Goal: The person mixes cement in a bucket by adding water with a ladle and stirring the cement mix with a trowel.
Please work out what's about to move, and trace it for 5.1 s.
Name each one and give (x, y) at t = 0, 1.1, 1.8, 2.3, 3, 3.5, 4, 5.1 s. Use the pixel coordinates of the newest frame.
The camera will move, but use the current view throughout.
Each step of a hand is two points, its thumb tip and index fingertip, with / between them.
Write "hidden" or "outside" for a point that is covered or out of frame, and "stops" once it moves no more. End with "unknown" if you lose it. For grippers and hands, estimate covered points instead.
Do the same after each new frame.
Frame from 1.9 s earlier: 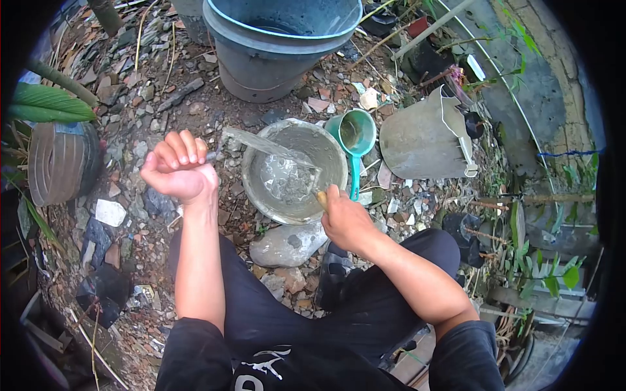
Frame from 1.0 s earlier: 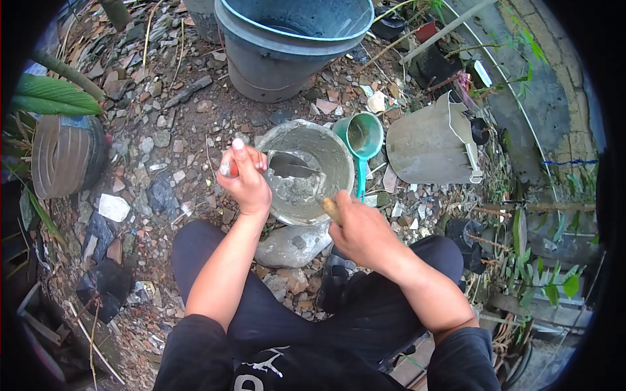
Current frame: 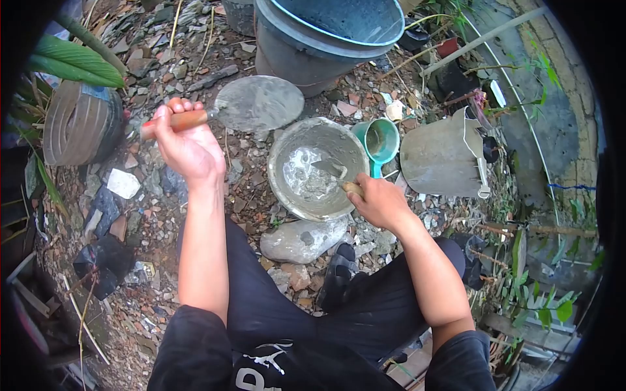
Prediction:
large oval-bladed trowel with orange handle: (235, 109) (224, 142) (214, 153) (212, 154) (210, 154) (212, 152) (214, 151) (209, 155)
small trowel with wooden handle: (339, 177) (329, 180) (335, 178) hidden hidden (306, 180) (306, 192) (294, 166)
left hand: (154, 108)/(172, 111) (283, 124)/(276, 116) (278, 143)/(265, 144) (269, 151)/(273, 141) (268, 151)/(274, 141) (269, 150)/(276, 141) (270, 147)/(273, 141) (271, 149)/(271, 145)
right hand: (352, 194)/(362, 189) (338, 195)/(345, 187) (346, 190)/(347, 176) (319, 152)/(321, 143) (304, 157)/(306, 151) (316, 177)/(303, 187) (309, 186)/(305, 195) (302, 183)/(304, 188)

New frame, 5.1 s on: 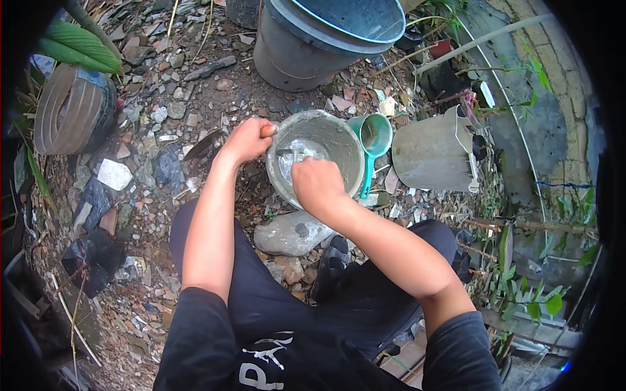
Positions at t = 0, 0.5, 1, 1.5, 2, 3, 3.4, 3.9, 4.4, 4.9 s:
large oval-bladed trowel with orange handle: (207, 144) (207, 144) (205, 143) (205, 143) (205, 143) (225, 140) (223, 134) (230, 139) stops
small trowel with wooden handle: (294, 155) (295, 145) hidden hidden hidden (320, 141) (308, 138) (319, 158) (324, 169) (311, 173)
small gray cement mixing bucket: (315, 158) (315, 160) (312, 161) (312, 161) (311, 160) (308, 158) (302, 146) (307, 153) stops
left hand: (270, 138)/(270, 135) (268, 139)/(267, 135) (267, 140)/(270, 131) (267, 139)/(269, 132) (267, 139)/(270, 131) (288, 128)/(276, 122) (282, 119)/(270, 113) (289, 124)/(278, 119) (291, 125)/(280, 119) (294, 129)/(283, 122)
right hand: (302, 173)/(304, 177) (293, 168)/(295, 171) (321, 159)/(322, 157) (301, 161)/(302, 159) (291, 177)/(294, 173) (335, 166)/(337, 156) (315, 156)/(321, 150) (321, 179)/(330, 175) (329, 183)/(335, 178) (314, 189)/(321, 180)

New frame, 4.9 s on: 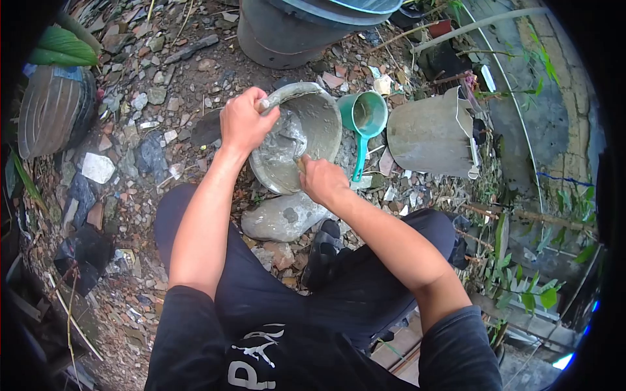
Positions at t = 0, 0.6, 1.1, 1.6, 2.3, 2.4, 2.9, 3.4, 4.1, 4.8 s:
small trowel with wooden handle: (297, 155) (290, 154) (288, 161) (293, 157) (304, 145) (298, 140) (294, 152) (294, 148) (289, 153) (308, 127)
right hand: (301, 173)/(309, 162) (289, 159)/(296, 153) (292, 158)/(287, 167) (300, 165)/(308, 164) (314, 158)/(316, 151) (311, 155)/(312, 147) (315, 168)/(305, 152) (306, 157)/(303, 147) (305, 166)/(299, 152) (320, 143)/(315, 128)

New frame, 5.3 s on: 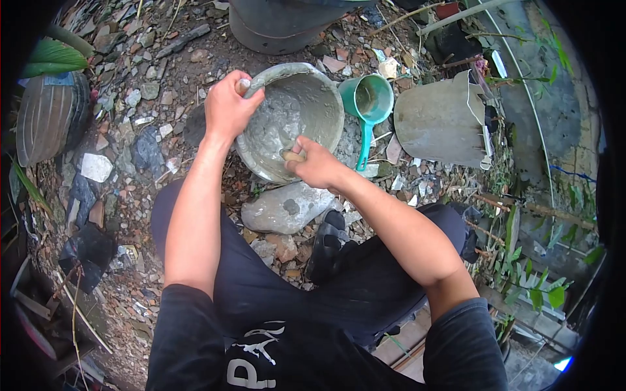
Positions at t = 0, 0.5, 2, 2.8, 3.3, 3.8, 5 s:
small trowel with wooden handle: (287, 153) (286, 146) (300, 134) (293, 112) (297, 129) (288, 147) (274, 143)
right hand: (291, 164)/(297, 150) (294, 157)/(297, 147) (307, 145)/(308, 136) (298, 137)/(303, 122) (317, 144)/(311, 128) (293, 162)/(298, 148) (286, 159)/(291, 146)

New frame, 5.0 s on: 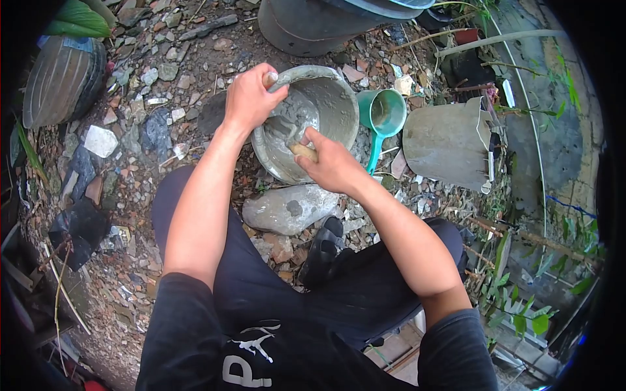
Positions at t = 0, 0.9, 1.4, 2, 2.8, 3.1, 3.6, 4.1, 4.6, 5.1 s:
small trowel with wooden handle: (291, 142) (291, 145) (315, 118) (303, 143) (313, 131) (295, 148) (326, 113) (302, 154) (315, 117) (300, 145)
right hand: (301, 159)/(307, 148) (299, 165)/(303, 146) (323, 139)/(325, 125) (318, 159)/(309, 145) (323, 154)/(319, 140) (304, 167)/(307, 149) (331, 138)/(332, 123) (307, 163)/(313, 151) (322, 144)/(324, 130) (304, 155)/(311, 144)

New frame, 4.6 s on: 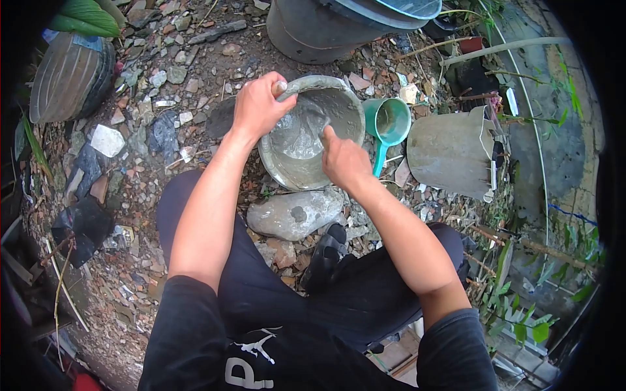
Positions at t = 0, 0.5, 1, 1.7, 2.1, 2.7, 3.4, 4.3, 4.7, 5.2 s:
small trowel with wooden handle: (322, 125) (306, 152) (313, 133) (321, 120) (324, 147) (328, 133) (314, 147) (327, 145) (301, 160) (311, 143)
right hand: (328, 152)/(330, 138) (310, 162)/(317, 151) (322, 157)/(324, 142) (334, 139)/(333, 127) (332, 164)/(336, 145) (334, 156)/(340, 142) (318, 157)/(328, 155) (328, 161)/(338, 157) (306, 167)/(306, 167) (325, 148)/(317, 154)

